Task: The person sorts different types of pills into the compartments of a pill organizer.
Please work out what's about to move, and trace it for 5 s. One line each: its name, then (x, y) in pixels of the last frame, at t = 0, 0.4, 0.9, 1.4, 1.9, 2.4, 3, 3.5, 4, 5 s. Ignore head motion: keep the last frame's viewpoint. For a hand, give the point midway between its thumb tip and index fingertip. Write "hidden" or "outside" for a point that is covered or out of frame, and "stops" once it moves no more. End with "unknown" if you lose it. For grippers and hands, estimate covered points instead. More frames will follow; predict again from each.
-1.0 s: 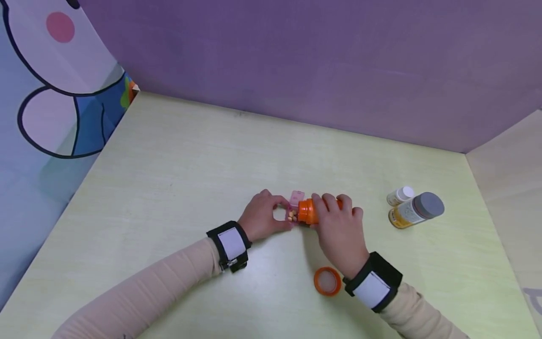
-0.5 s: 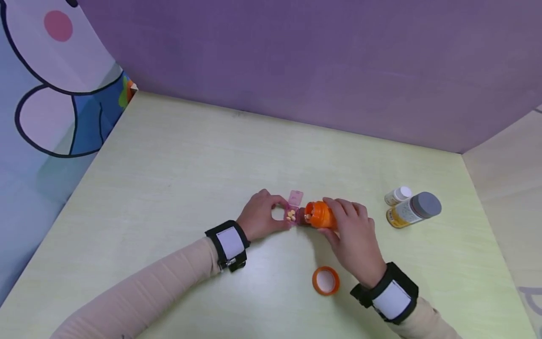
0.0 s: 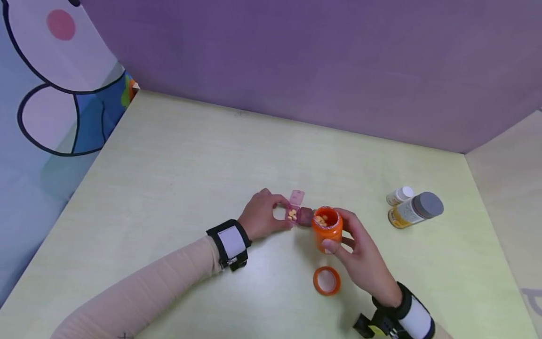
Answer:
orange pill bottle: (327, 232) (313, 238) (295, 257) (293, 258) (293, 258) (295, 258) (294, 259) (295, 259) (295, 260) hidden
orange bottle cap: (327, 281) (327, 281) (327, 281) (327, 281) (327, 281) (327, 281) (327, 281) (327, 281) (326, 281) (334, 266)
left hand: (288, 214) (287, 214) (287, 214) (283, 214) (274, 212) (293, 239) (295, 251) (296, 256) (296, 257) unknown
right hand: (318, 222) (308, 230) (290, 249) (291, 250) (291, 250) (293, 249) (298, 250) (312, 257) (316, 278) (324, 257)

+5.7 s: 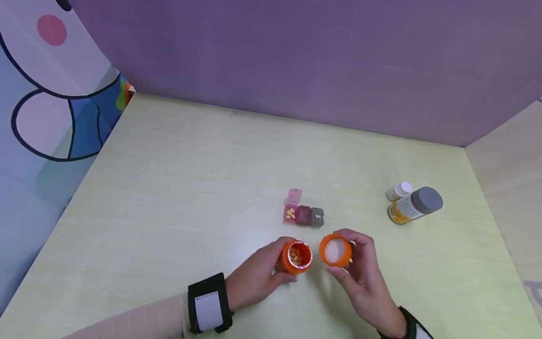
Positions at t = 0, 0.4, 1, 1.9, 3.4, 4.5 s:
orange bottle cap: (335, 250) (325, 251) (307, 252) (299, 257) stops
right hand: (329, 246) (316, 244) (299, 251) (290, 254) (294, 248) (296, 245)

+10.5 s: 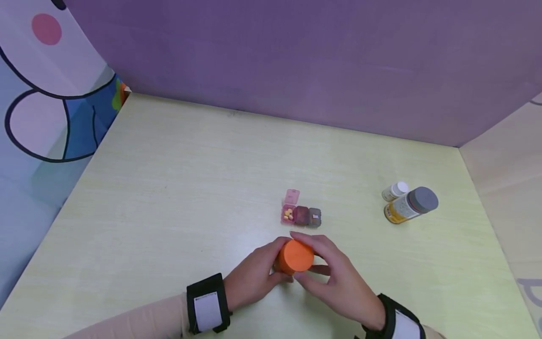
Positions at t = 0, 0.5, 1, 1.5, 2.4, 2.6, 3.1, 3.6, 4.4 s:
orange pill bottle: (284, 260) (283, 260) (283, 259) (283, 259) (283, 259) (282, 259) (283, 259) (284, 259) (323, 250)
orange bottle cap: (298, 255) (299, 256) (298, 255) (298, 255) (297, 255) (298, 255) (298, 255) (300, 255) (339, 245)
left hand: (293, 255) (292, 255) (291, 255) (291, 256) (290, 256) (290, 256) (290, 256) (290, 255) (282, 214)
right hand: (289, 250) (287, 250) (287, 250) (287, 251) (287, 250) (288, 250) (289, 251) (289, 251) (325, 240)

